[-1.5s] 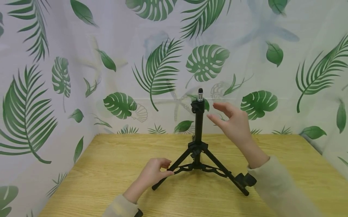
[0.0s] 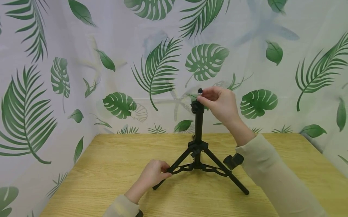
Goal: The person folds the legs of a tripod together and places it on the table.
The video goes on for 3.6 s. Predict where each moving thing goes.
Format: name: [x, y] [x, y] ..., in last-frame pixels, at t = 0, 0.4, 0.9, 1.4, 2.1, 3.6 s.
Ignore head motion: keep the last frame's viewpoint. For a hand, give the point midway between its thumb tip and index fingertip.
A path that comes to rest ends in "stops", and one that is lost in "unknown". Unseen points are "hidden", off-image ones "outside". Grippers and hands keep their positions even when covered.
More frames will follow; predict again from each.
left hand: [177, 167] [178, 167] [180, 167] [181, 165] [183, 163] [188, 158]
right hand: [202, 98] [203, 100] [203, 104] [203, 106] unknown

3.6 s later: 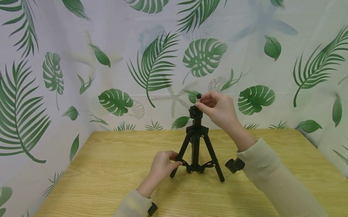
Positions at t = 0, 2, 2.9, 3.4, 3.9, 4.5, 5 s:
left hand: [185, 155] [189, 153] [190, 152] [191, 152] [192, 152] stops

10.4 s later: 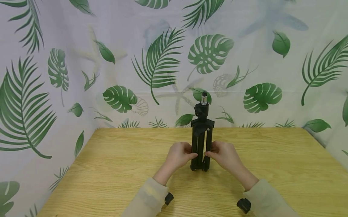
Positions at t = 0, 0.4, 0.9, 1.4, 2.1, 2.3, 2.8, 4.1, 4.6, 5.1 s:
right hand: [209, 147] [208, 147] [209, 148] [213, 142] [210, 140] [210, 139] [210, 141] [211, 146] [209, 148] [206, 147]

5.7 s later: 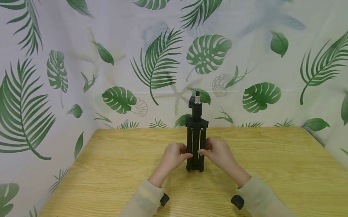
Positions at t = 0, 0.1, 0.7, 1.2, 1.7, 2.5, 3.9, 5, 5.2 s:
black folding tripod: [196, 137] [197, 137] [196, 136] [196, 137] [196, 137] [196, 137] [197, 137] [193, 140] [196, 147]
right hand: [204, 146] [204, 146] [204, 146] [204, 146] [204, 146] [205, 149] [204, 161] [224, 151] [228, 150]

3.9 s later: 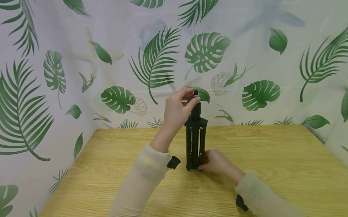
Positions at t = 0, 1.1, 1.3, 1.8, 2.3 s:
black folding tripod: [196, 136] [192, 139] [196, 146] [197, 154] [197, 158]
left hand: [201, 96] [169, 116] [165, 129] [164, 150] [164, 155]
right hand: [203, 160] [223, 150] [228, 149] stops

